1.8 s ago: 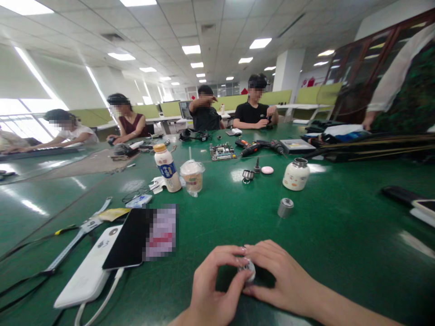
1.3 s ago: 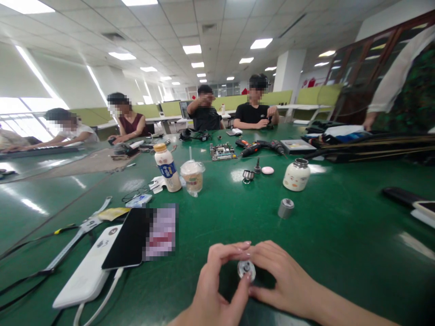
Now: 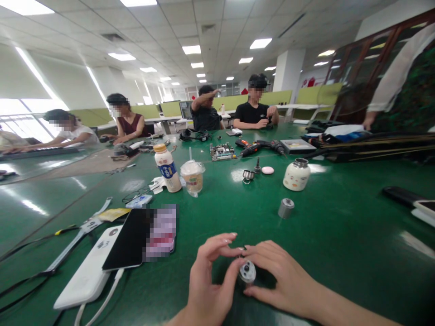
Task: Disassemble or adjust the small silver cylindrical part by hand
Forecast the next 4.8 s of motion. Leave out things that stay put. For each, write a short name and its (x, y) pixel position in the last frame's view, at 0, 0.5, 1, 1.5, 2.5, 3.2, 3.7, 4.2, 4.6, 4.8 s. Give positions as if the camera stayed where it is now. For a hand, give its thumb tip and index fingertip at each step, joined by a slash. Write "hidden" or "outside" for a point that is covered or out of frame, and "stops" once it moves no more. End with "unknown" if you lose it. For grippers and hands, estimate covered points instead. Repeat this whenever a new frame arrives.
tiny metal nut: (241, 256) (246, 267) hidden hidden (236, 245) (247, 266) stops
left hand: (236, 260)/(226, 242) (244, 270)/(235, 246) (242, 272)/(237, 240) (249, 267)/(231, 235) (232, 248)/(221, 234) (244, 269)/(235, 244) (242, 273)/(234, 237) (243, 274)/(236, 240) (243, 271)/(231, 239) (250, 270)/(234, 236)

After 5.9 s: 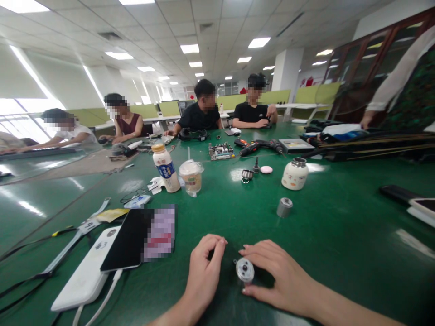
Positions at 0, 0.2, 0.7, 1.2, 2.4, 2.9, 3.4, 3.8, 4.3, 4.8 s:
tiny metal nut: (234, 262) (234, 262) hidden hidden (244, 263) stops
left hand: (225, 237)/(229, 252) (224, 241)/(232, 258) (233, 251)/(238, 250) (229, 266)/(239, 246) (246, 263)/(250, 261) (244, 265)/(253, 256) (244, 266)/(258, 260) (243, 268)/(255, 262) (244, 268)/(252, 264) (244, 266)/(255, 262)
right hand: (246, 297)/(239, 263) (246, 296)/(239, 262) (246, 288)/(242, 258) (245, 285)/(241, 254) (247, 287)/(239, 262) stops

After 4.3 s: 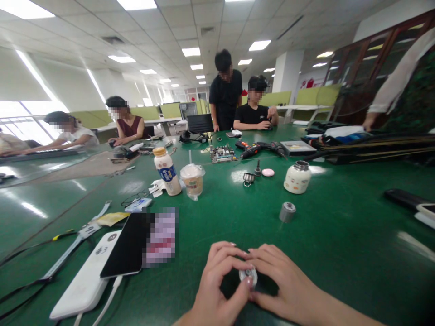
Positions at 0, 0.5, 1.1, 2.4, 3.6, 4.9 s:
tiny metal nut: (248, 273) (248, 272) (248, 271) (248, 271) (242, 259) (245, 271)
left hand: (247, 276)/(255, 272) (246, 273)/(258, 271) (247, 273)/(252, 273) (245, 270)/(251, 267) (240, 260)/(242, 258) (240, 273)/(244, 256)

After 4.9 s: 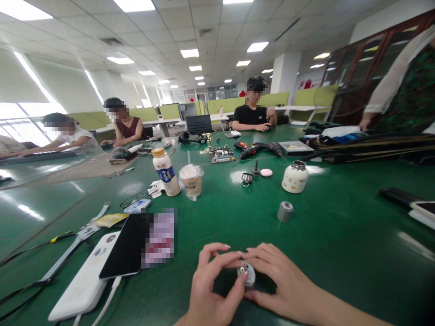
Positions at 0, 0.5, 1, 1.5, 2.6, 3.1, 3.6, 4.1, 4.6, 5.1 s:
tiny metal nut: (243, 270) (245, 270) (246, 270) (247, 271) (231, 252) (246, 268) (246, 272) (245, 262) (232, 252) (245, 270)
left hand: (238, 272)/(242, 255) (242, 274)/(244, 256) (243, 274)/(247, 258) (244, 274)/(244, 254) (229, 253)/(227, 234) (244, 271)/(241, 262) (240, 278)/(242, 256) (239, 260)/(231, 245) (232, 255)/(227, 238) (245, 271)/(240, 262)

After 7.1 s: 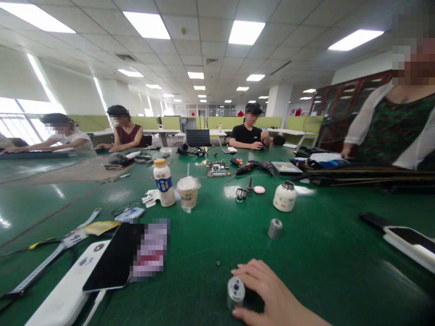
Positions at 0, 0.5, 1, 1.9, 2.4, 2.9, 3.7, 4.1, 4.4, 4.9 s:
tiny metal nut: (218, 264) (218, 264) (218, 264) (236, 284) (237, 285) (229, 265) (237, 282) stops
right hand: (237, 322)/(231, 281) (235, 318)/(231, 283) (236, 319)/(230, 282) (237, 316)/(231, 286) (238, 315)/(232, 286) (237, 318)/(231, 285) (237, 317)/(230, 282) (238, 316)/(231, 283) (237, 317)/(231, 285) (237, 313)/(231, 288)

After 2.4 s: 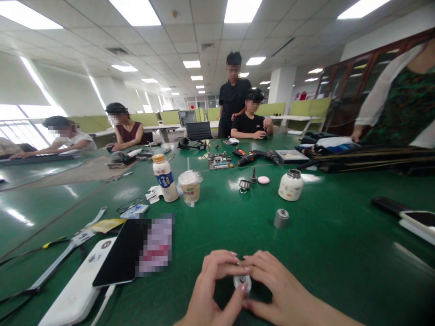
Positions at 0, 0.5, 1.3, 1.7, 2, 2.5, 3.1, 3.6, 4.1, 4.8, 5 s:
tiny metal nut: (243, 279) (234, 258) (242, 276) (242, 275) (242, 274) (242, 277) (242, 279) (229, 256) (234, 263) (242, 276) hidden
left hand: (237, 284)/(243, 266) (228, 262)/(225, 251) (234, 276)/(229, 268) (238, 276)/(231, 261) (239, 277)/(230, 262) (239, 283)/(246, 262) (241, 286)/(238, 259) (226, 259)/(221, 238) (229, 263)/(232, 238) (241, 279)/(236, 252) (244, 286)/(239, 253)

